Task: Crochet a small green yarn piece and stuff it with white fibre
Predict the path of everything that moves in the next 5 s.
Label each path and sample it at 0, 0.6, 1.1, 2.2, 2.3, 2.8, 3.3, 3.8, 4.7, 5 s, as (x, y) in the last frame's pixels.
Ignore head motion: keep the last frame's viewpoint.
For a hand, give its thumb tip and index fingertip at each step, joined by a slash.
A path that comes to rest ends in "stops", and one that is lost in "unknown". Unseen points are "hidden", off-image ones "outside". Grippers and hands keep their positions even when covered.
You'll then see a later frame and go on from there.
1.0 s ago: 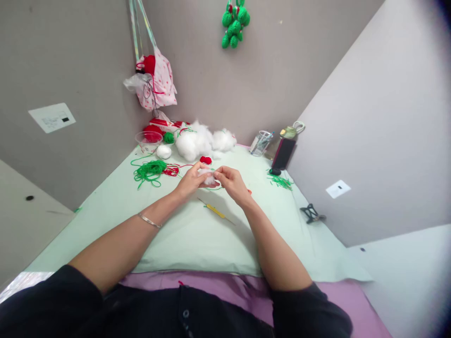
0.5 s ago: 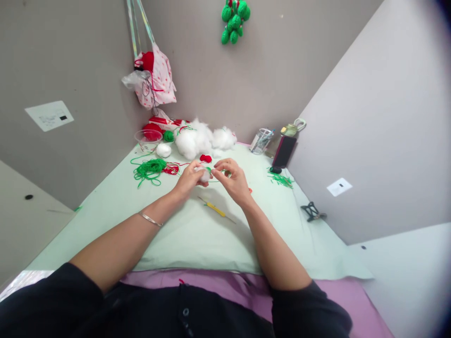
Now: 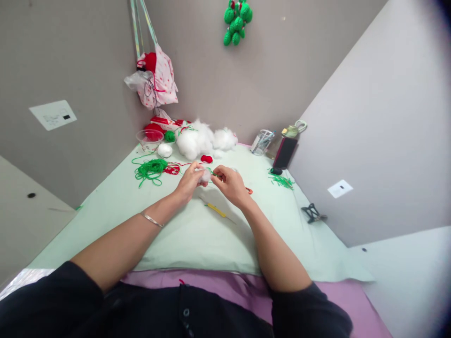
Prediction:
left hand: (208, 174)/(203, 171) (219, 175)/(210, 175) (210, 175)/(204, 172) (211, 173)/(210, 168) (209, 172)/(210, 168) (211, 169)/(210, 166) (213, 173)/(215, 169) (214, 171)/(212, 167) (216, 172)/(215, 169) (213, 173)/(213, 174)
right hand: (212, 177)/(214, 179) (218, 171)/(219, 178) (210, 172)/(212, 181) (211, 179)/(209, 183) (209, 180)/(208, 184) (220, 163)/(221, 169) (213, 174)/(216, 182) (214, 175)/(213, 183) (216, 175)/(215, 182) (211, 183)/(213, 183)

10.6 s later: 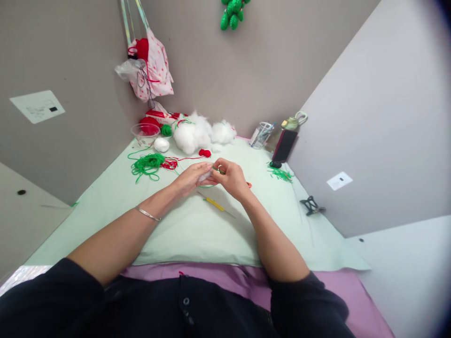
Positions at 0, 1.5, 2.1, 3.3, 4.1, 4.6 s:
small tuft of white fibre: (205, 176) (203, 172) (211, 170) (204, 173) (201, 175) (214, 169)
left hand: (218, 166)/(218, 171) (209, 167)/(203, 163) (214, 165)/(211, 162) (207, 167)/(208, 163) (209, 167)/(208, 165) (213, 165)/(217, 157)
right hand: (214, 173)/(215, 174) (210, 172)/(214, 177) (214, 163)/(219, 172) (209, 173)/(212, 177) (207, 176)/(210, 177) (217, 163)/(220, 169)

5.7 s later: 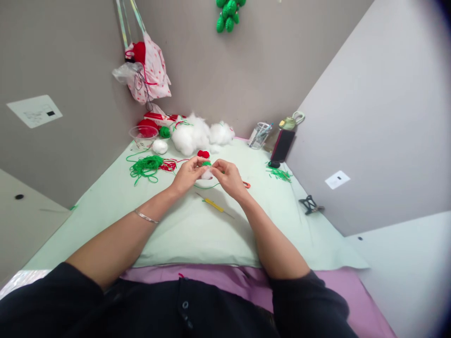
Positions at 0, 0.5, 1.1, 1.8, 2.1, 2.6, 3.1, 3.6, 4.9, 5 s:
small tuft of white fibre: (206, 174) (205, 171) (208, 163) (205, 162) (208, 162) (198, 164) (209, 163) (207, 171) (202, 173) (203, 173)
right hand: (211, 169)/(213, 174) (209, 171)/(213, 174) (212, 167)/(215, 171) (209, 170)/(212, 173) (212, 168)/(214, 173) (202, 176)/(203, 179) (212, 166)/(215, 171) (213, 168)/(213, 173) (206, 167)/(208, 174) (206, 165)/(209, 174)

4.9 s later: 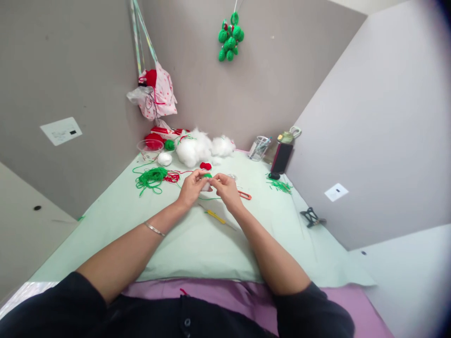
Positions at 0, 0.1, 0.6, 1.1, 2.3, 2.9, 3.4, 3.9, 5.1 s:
small green crochet piece: (207, 177) (207, 177) (211, 177) (207, 179) (208, 177) (206, 178) (201, 169) (188, 157) (205, 174)
small tuft of white fibre: (206, 185) (207, 185) (212, 186) (204, 189) (209, 184) (206, 186) (201, 178) (191, 164) (208, 181)
yellow-handled crochet hook: (216, 217) (216, 217) (216, 217) (216, 217) (216, 217) (216, 217) (216, 217) (217, 217) (224, 195)
left hand: (210, 175)/(210, 173) (212, 176)/(211, 175) (215, 180)/(213, 174) (209, 176)/(209, 173) (212, 181)/(208, 176) (209, 175)/(209, 171) (203, 170)/(201, 168) (190, 158)/(188, 154) (210, 176)/(204, 172)
right hand: (209, 179)/(211, 187) (210, 178)/(213, 186) (214, 178)/(216, 186) (209, 186)/(207, 189) (210, 176)/(214, 186) (209, 185)/(210, 189) (213, 179)/(210, 181) (214, 215)/(214, 209) (211, 181)/(208, 186)

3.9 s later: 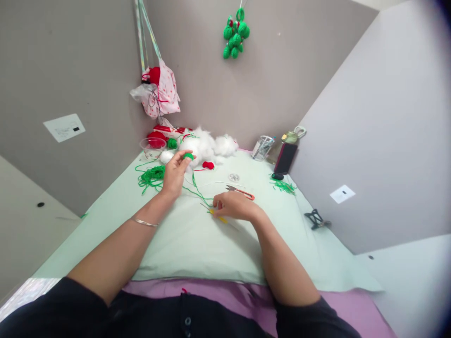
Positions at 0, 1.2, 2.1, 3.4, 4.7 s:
small green crochet piece: (190, 156) (207, 173) (206, 174) (216, 174) (210, 173)
small tuft of white fibre: (193, 162) (210, 180) (207, 182) (215, 182) (209, 181)
yellow-handled crochet hook: (219, 217) (227, 194) hidden (226, 179) (226, 195)
left hand: (191, 157)/(189, 152) (212, 175)/(205, 170) (211, 174)/(207, 171) (218, 179)/(219, 171) (212, 176)/(209, 172)
right hand: (216, 214)/(216, 208) (213, 181)/(210, 185) (208, 184)/(203, 191) (216, 176)/(215, 173) (215, 180)/(215, 184)

